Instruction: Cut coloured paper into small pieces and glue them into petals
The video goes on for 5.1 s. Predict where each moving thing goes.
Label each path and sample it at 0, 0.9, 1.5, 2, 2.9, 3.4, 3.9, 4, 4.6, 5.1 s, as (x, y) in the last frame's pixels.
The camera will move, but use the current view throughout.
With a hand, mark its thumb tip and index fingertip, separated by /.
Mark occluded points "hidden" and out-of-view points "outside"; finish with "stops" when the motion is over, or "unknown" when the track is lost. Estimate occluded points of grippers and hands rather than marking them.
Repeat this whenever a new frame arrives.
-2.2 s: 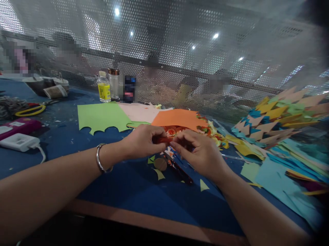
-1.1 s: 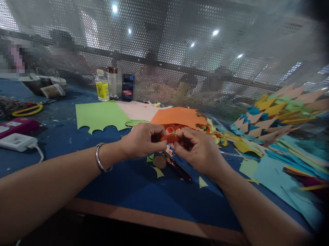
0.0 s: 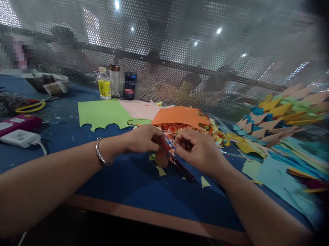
small orange paper piece: (166, 143) (169, 133) (173, 136) (171, 137) (171, 138) (171, 137) (167, 131) (167, 130) (166, 128) (165, 127)
thin blue glue brush: (180, 157) (180, 157) (180, 157) (180, 157) (180, 157) (180, 157) (180, 157) (174, 149) (175, 147) (172, 146)
left hand: (167, 152)/(167, 150) (170, 136)/(168, 134) (177, 141)/(176, 137) (179, 141)/(175, 139) (174, 146)/(170, 146) (176, 143)/(172, 146) (169, 131)/(165, 135) (170, 131)/(166, 135) (169, 131)/(165, 135) (167, 128)/(165, 132)
right hand: (177, 148)/(179, 150) (176, 142)/(173, 142) (177, 139)/(178, 139) (175, 138)/(177, 137) (175, 138)/(176, 139) (175, 139)/(177, 141) (176, 149)/(179, 152) (175, 151)/(180, 154) (181, 153)/(182, 155) (180, 151)/(182, 153)

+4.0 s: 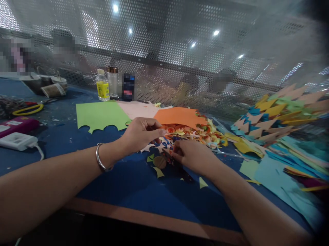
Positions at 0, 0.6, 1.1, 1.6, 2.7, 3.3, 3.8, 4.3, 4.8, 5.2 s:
thin blue glue brush: (171, 150) (173, 148) (170, 147) (174, 145) (205, 124) (205, 126) (205, 134) (204, 135) (203, 135) (194, 131)
left hand: (167, 132)/(164, 136) (167, 132)/(163, 136) (165, 129)/(162, 133) (166, 130)/(163, 134) (171, 133)/(166, 134) (169, 132)/(166, 134) (168, 130)/(164, 134) (165, 127)/(162, 132) (163, 124)/(161, 131) (167, 127)/(164, 134)
right hand: (173, 152)/(178, 155) (179, 154)/(181, 156) (179, 152)/(180, 154) (179, 153)/(182, 155) (190, 130)/(192, 129) (189, 131)/(190, 131) (185, 135)/(184, 136) (180, 130)/(180, 136) (180, 128)/(179, 136) (178, 133)/(186, 149)

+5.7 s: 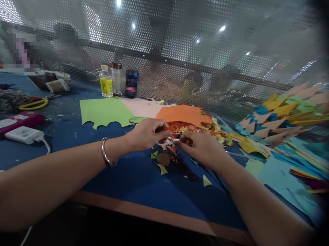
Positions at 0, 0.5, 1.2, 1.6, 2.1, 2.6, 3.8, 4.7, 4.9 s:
small orange paper piece: (168, 129) (173, 135) (173, 137) (173, 139) (162, 143) (154, 152) stops
small green paper piece: hidden hidden hidden hidden hidden hidden (162, 159) (168, 139) (169, 137)
round wooden disc: (163, 159) (163, 159) (163, 159) (163, 159) (163, 159) (164, 160) (170, 164) (172, 167) (172, 167)
left hand: (172, 134)/(164, 139) (175, 138)/(167, 144) (174, 140)/(167, 144) (175, 144)/(169, 146) (167, 142)/(157, 148) (155, 144)/(150, 141) (160, 153)/(164, 153) (169, 140)/(171, 141) (171, 139)/(172, 141)
right hand: (176, 142)/(184, 147) (176, 134)/(178, 140) (175, 134)/(177, 140) (175, 135)/(179, 143) (172, 142)/(174, 147) (168, 162)/(167, 159) (173, 162)/(175, 161) (172, 147)/(174, 140) (175, 143)/(175, 143)

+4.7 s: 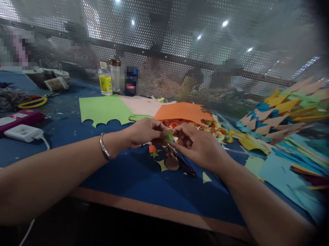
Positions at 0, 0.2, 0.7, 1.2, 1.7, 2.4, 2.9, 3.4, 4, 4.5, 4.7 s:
small green paper piece: (168, 136) (169, 134) (172, 135) (172, 135) (171, 139) (174, 139) (172, 137) (174, 140) (165, 125) (168, 128) (170, 130)
left hand: (169, 137)/(170, 138) (171, 136)/(171, 138) (174, 142)/(174, 140) (169, 138)/(172, 141) (166, 144)/(163, 145) (171, 145)/(163, 143) (171, 144)/(161, 141) (169, 140)/(170, 138) (164, 130)/(164, 126) (168, 132)/(165, 131) (172, 133)/(170, 134)
right hand: (172, 144)/(174, 137) (175, 140)/(175, 140) (175, 139)/(178, 141) (174, 138)/(177, 138) (174, 142)/(178, 144) (175, 145)/(180, 146) (178, 144)/(182, 145) (177, 145)/(182, 147) (177, 149)/(178, 152) (174, 141)/(171, 136) (174, 140)/(172, 137)

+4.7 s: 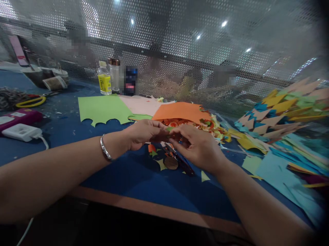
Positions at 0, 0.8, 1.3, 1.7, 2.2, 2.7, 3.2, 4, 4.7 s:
left hand: (171, 132)/(170, 133) (172, 128)/(173, 127) (177, 132)/(175, 126) (177, 132)/(174, 127) (176, 131)/(174, 127) (176, 129)/(174, 126) (175, 130)/(173, 127) (173, 131)/(171, 127) (179, 134)/(174, 140)
right hand: (173, 140)/(171, 136) (175, 133)/(175, 134) (177, 131)/(178, 133) (176, 131)/(177, 133) (176, 131)/(178, 128) (177, 131)/(178, 129) (176, 131)/(177, 131) (174, 132)/(175, 133) (179, 130)/(180, 134)

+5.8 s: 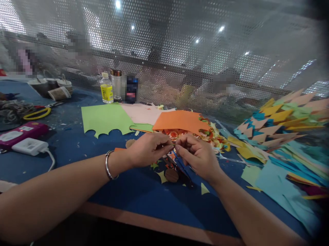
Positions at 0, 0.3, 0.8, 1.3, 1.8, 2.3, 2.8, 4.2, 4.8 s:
small orange paper piece: (153, 160) (153, 160) (153, 160) (153, 160) (153, 160) (154, 159) (151, 161) (169, 144) (170, 144)
left hand: (173, 147)/(168, 154) (170, 147)/(168, 153) (173, 141)/(171, 146) (173, 143)/(171, 143) (173, 143)/(172, 144) (153, 158)/(160, 158) (153, 158)/(155, 159) (174, 147)/(172, 137) (174, 148)/(171, 136)

